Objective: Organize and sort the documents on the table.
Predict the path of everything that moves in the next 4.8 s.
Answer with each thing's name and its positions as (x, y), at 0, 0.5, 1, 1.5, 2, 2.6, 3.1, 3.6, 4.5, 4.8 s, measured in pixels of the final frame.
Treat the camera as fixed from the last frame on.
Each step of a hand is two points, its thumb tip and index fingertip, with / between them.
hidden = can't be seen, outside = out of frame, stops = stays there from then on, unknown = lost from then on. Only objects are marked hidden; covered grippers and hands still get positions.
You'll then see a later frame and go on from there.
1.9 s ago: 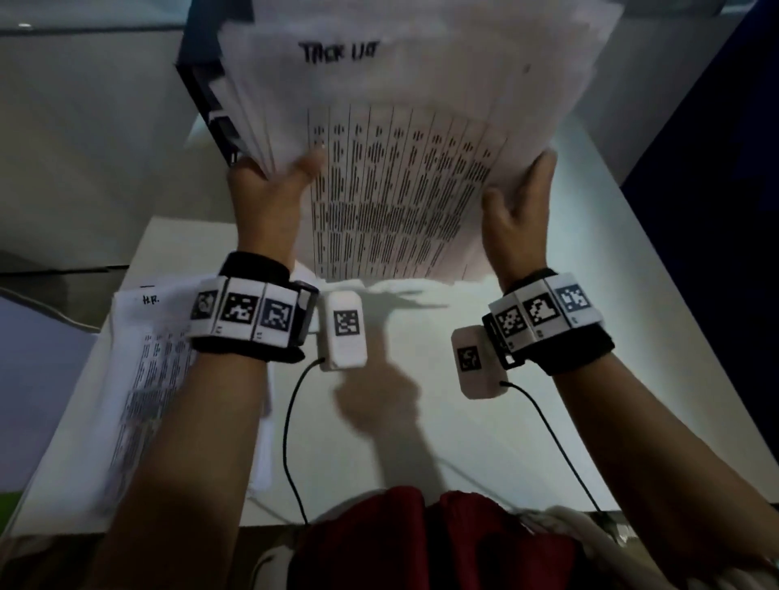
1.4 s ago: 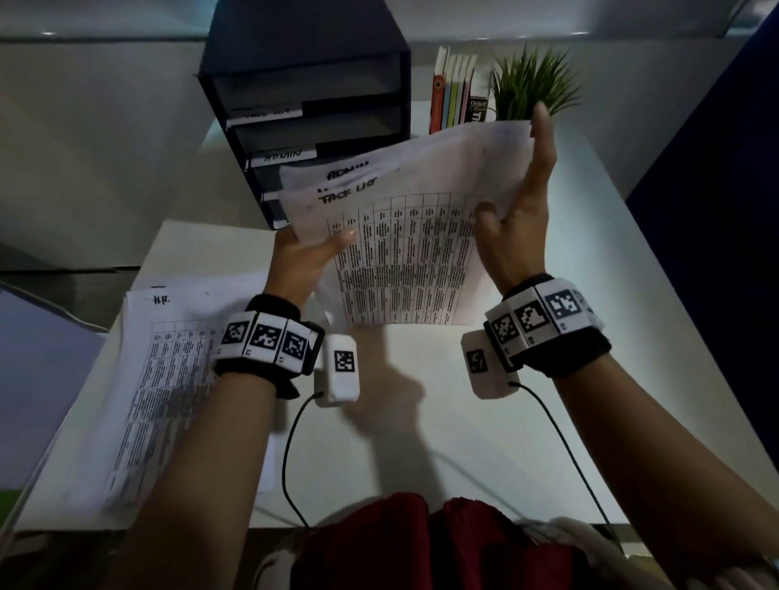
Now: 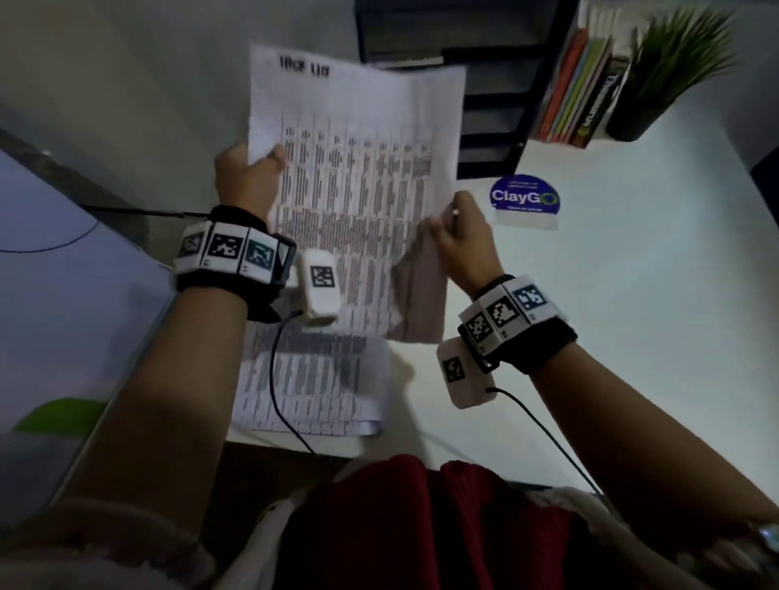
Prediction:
stack of printed documents: (355, 201) (314, 329) (354, 328) (529, 256) outside (741, 205) (740, 146) (762, 186) (710, 190) (765, 196)
left hand: (278, 140)/(262, 137) (272, 307)/(228, 309) (316, 311)/(267, 314) (447, 240)/(426, 277) (559, 139)/(500, 129) (527, 114)/(507, 99) (520, 122)/(505, 100) (575, 89)/(505, 96) (485, 133)/(489, 131) (486, 84)/(489, 89)
right hand: (428, 217)/(441, 221) (380, 329)/(397, 321) (401, 313)/(430, 311) (570, 270)/(573, 249) (699, 178)/(745, 145) (674, 160)/(693, 101) (691, 161)/(705, 142) (669, 180)/(724, 138) (671, 169)/(684, 148) (709, 130)/(714, 115)

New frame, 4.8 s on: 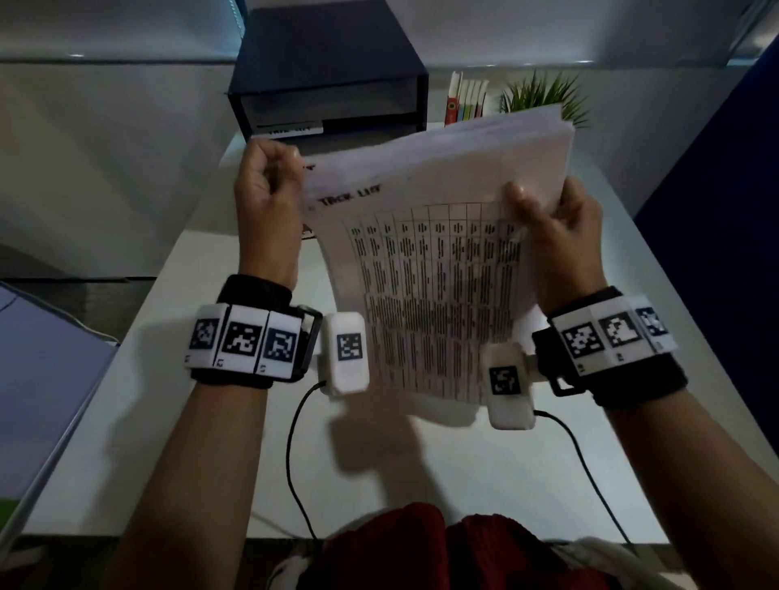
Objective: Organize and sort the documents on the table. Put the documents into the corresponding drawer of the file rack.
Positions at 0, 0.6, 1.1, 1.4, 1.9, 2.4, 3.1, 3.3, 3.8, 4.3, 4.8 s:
stack of printed documents: (432, 262) (426, 406) (419, 397) (415, 395) (420, 411) (415, 441) (415, 441) (437, 435) (453, 449) (413, 362) (377, 352)
sheet labeled I.T.: hidden hidden hidden (358, 302) (363, 216) (408, 258) (429, 416) (429, 417) (423, 362) (412, 294) (399, 295)
left hand: (303, 158)/(302, 163) (348, 285)/(347, 296) (358, 295)/(359, 299) (360, 301)/(362, 311) (314, 180)/(302, 194) (327, 196)/(324, 183) (375, 372)/(331, 370) (374, 373)/(331, 371) (359, 314)/(355, 324) (363, 243)/(321, 225) (319, 248)/(306, 235)
right hand: (509, 186)/(512, 172) (460, 342)/(481, 327) (388, 335)/(377, 290) (392, 329)/(388, 315) (385, 327)/(373, 301) (470, 229)/(474, 222) (456, 360)/(481, 376) (471, 365)/(484, 374) (468, 326)/(490, 277) (485, 267)/(513, 235) (477, 287)/(493, 249)

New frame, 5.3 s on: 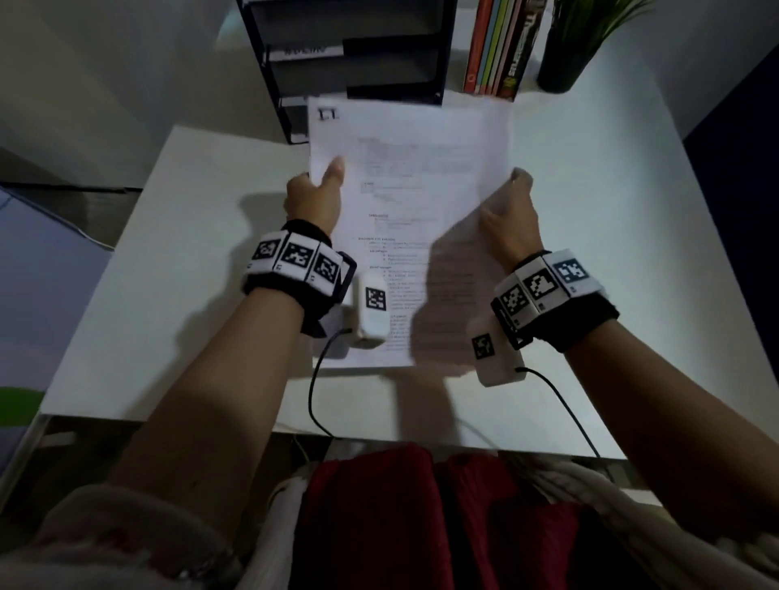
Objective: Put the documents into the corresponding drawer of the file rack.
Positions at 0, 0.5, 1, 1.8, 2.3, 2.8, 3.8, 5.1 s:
stack of printed documents: (411, 234) (386, 258) (323, 192) (326, 177) (315, 177) (321, 186) (303, 156) (301, 164)
sheet labeled I.T.: (411, 234) (420, 299) (415, 301) (412, 302) (414, 312) (415, 313) (413, 315) (413, 321)
left hand: (338, 154)/(319, 177) (357, 241)/(340, 251) (349, 226)/(348, 191) (346, 221)/(350, 190) (343, 193)/(347, 216) (338, 210)/(350, 191) (347, 191)/(358, 214) (348, 214)/(358, 203)
right hand: (490, 208)/(508, 174) (458, 246)/(479, 214) (383, 248)/(388, 190) (387, 252)/(383, 197) (388, 252)/(384, 210) (387, 248)/(393, 213) (407, 254)/(393, 218) (407, 252)/(403, 235)

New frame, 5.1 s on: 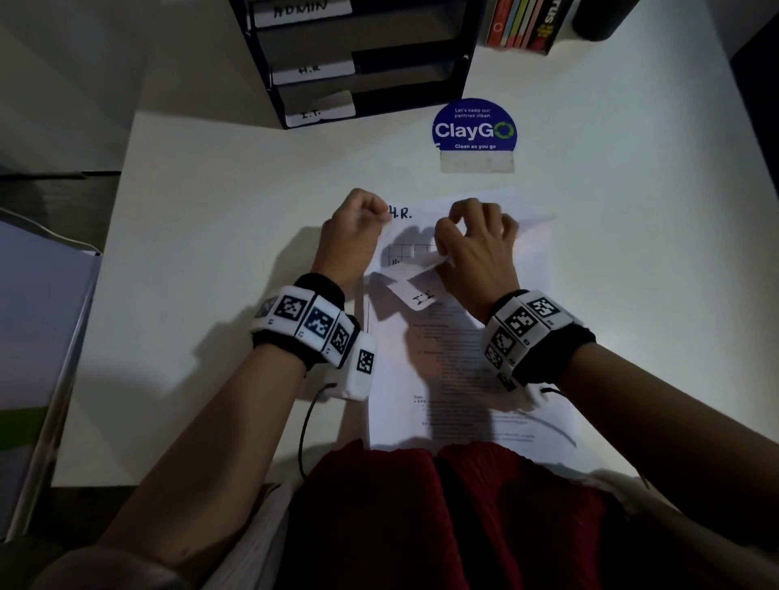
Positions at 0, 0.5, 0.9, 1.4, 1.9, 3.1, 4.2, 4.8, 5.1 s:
stack of printed documents: (463, 328) (462, 329) (463, 331) (467, 334) (469, 340) (461, 334) (493, 361) (496, 368) (496, 369)
sheet labeled I.T.: (463, 343) (462, 344) (463, 343) (467, 343) (470, 328) (461, 334) (492, 372) (495, 377) (494, 378)
sheets labeled Task List: hidden hidden hidden hidden (397, 201) (269, 253) stops
left hand: (377, 224)/(389, 210) (370, 228)/(387, 186) (371, 210)/(382, 209) (380, 194)/(386, 193) (391, 234)/(393, 230) (191, 197)/(180, 185) (419, 262)/(433, 223) (424, 239)/(419, 247) (434, 246)/(424, 257)
right hand: (449, 263)/(444, 244) (426, 250)/(429, 195) (432, 250)/(427, 220) (442, 235)/(430, 196) (412, 204)/(425, 166) (410, 250)/(411, 214) (459, 299)/(453, 262) (465, 303)/(465, 246) (457, 310)/(459, 250)

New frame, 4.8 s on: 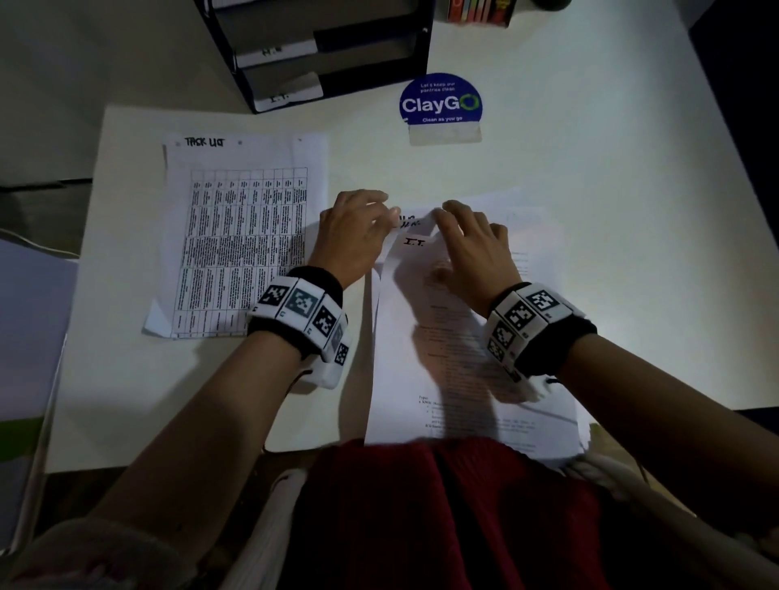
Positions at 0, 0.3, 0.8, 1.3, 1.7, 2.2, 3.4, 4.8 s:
left hand: (394, 208)/(391, 217) (403, 213)/(395, 226) (402, 222)/(396, 223) (419, 267)/(413, 246) (420, 237)/(401, 225) (375, 239)/(408, 228) (384, 205)/(388, 201) (361, 28)/(362, 41)
right hand: (439, 270)/(435, 213) (432, 276)/(430, 218) (416, 218)/(430, 243) (429, 233)/(434, 249) (434, 207)/(452, 236) (450, 208)/(433, 200) (450, 258)/(436, 239) (434, 250)/(414, 221)

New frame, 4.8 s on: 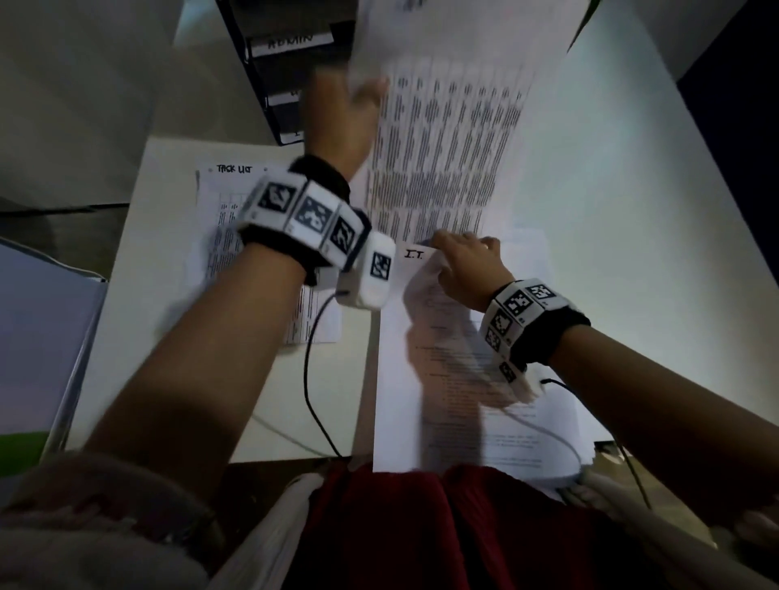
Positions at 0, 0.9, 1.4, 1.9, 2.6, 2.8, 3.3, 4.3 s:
sheet labeled I.T.: (472, 355) (468, 363) (468, 363) (468, 363) (476, 346) (481, 346) (481, 358) (486, 373)
sheets labeled H.R.: (448, 128) (595, 127) (599, 170) (587, 148) (593, 150) stops
left hand: (382, 73)/(382, 83) (536, 164)/(539, 169) (544, 190)/(509, 181) (531, 199)/(519, 191) (397, 251)/(401, 233) (406, 253)/(406, 242) (385, 248)/(395, 231) (417, 272)/(408, 231)
right hand: (442, 268)/(423, 242) (654, 141)/(658, 134) (647, 224)/(654, 221) (655, 176)/(681, 149) (448, 284)/(441, 230) (454, 281)/(440, 234) (454, 276)/(440, 256) (420, 298)/(452, 277)

